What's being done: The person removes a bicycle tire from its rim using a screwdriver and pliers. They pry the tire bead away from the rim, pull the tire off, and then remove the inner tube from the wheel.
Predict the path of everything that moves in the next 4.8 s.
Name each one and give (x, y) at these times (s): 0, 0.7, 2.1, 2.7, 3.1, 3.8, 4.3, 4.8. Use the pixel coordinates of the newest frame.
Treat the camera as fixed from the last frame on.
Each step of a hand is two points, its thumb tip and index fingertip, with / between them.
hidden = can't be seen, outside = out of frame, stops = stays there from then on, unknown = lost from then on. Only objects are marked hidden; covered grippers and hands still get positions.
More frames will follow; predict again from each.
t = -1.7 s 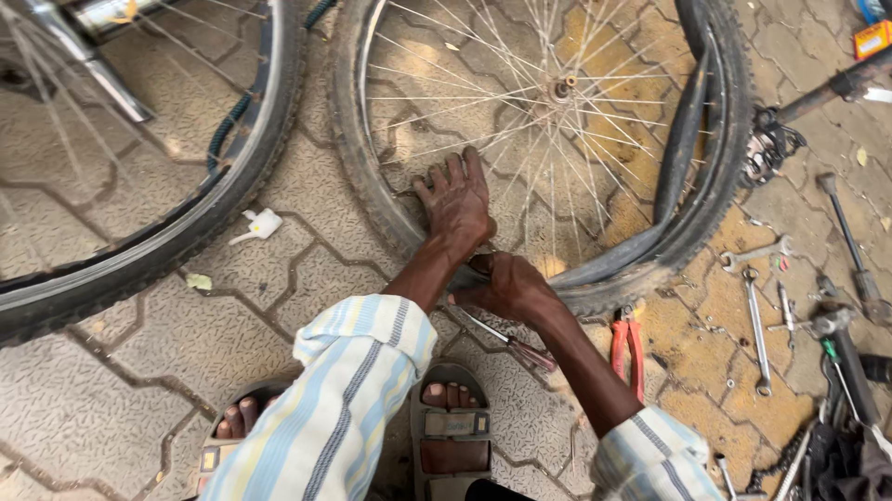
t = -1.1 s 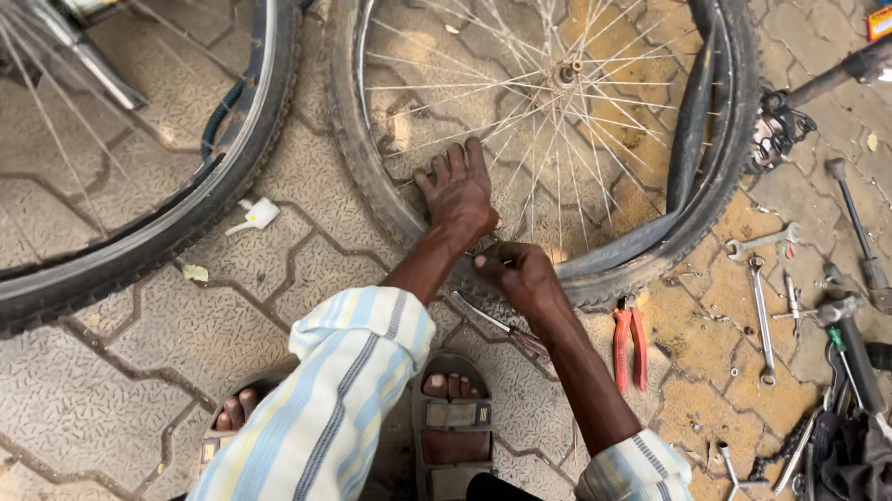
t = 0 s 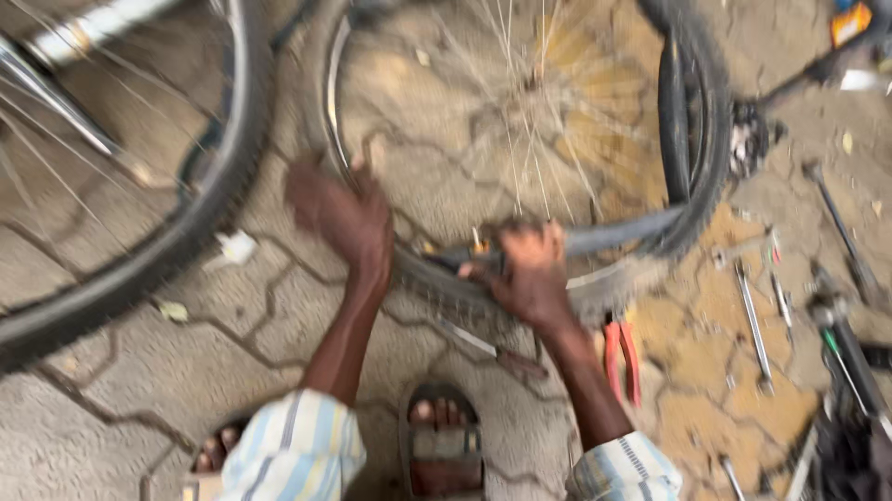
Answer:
bicycle wheel with dusty knobby tire: (519, 104) (513, 102) (518, 118) (513, 83) (524, 127) (529, 127) (542, 145) (541, 154)
black rubber inner tube: (655, 216) (651, 130) (549, 8) (529, 23) (675, 90) (661, 107) (760, 204) (844, 285)
left hand: (362, 166)/(324, 152) (354, 185)/(388, 168) (355, 176)/(388, 175) (336, 105)/(363, 105) (341, 149)/(361, 146) (359, 152)/(358, 151) (378, 198)/(393, 180) (387, 166)/(381, 157)
right hand: (472, 267)/(488, 234) (487, 183)/(504, 178) (528, 6)/outside (446, 186)/(433, 184) outside (646, 189)/(671, 163) unknown

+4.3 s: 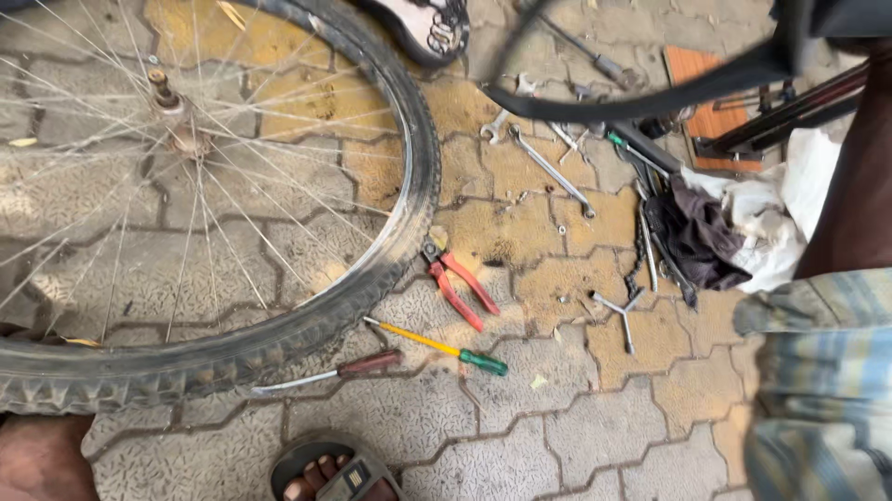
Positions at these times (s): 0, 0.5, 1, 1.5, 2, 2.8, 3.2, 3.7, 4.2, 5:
bicycle wheel with dusty knobby tire: (174, 153) (162, 170) (149, 155) outside hidden outside outside hidden hidden hidden
black rubber inner tube: (456, 62) (575, 85) (551, 129) stops
left hand: outside/(13, 315) outside outside unknown

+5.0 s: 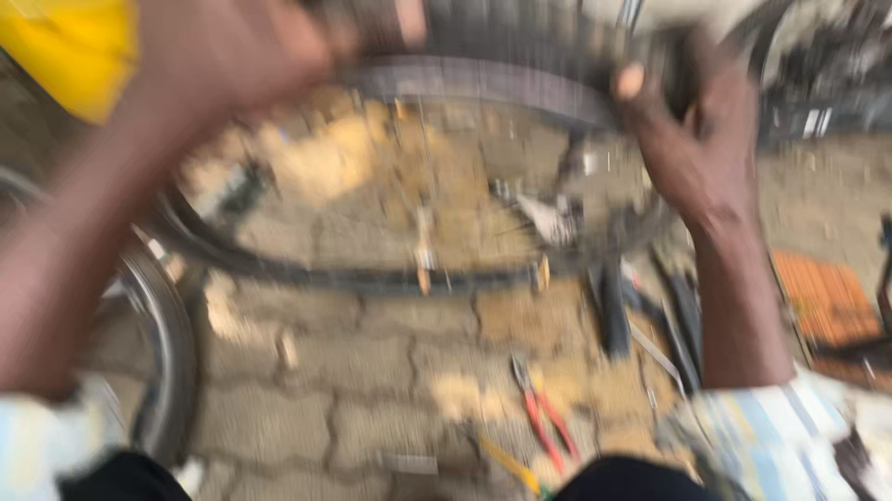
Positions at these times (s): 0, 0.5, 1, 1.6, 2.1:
bicycle wheel with dusty knobby tire: (422, 160) (420, 127) (417, 93) (399, 64) (390, 76)
screwdriver with maroon handle: (432, 465) (432, 465) (468, 383) (626, 23) outside
right hand: (626, 96)/(656, 58) (516, 431)/(510, 434) (556, 355)/(559, 347) (642, 81)/(635, 47) outside

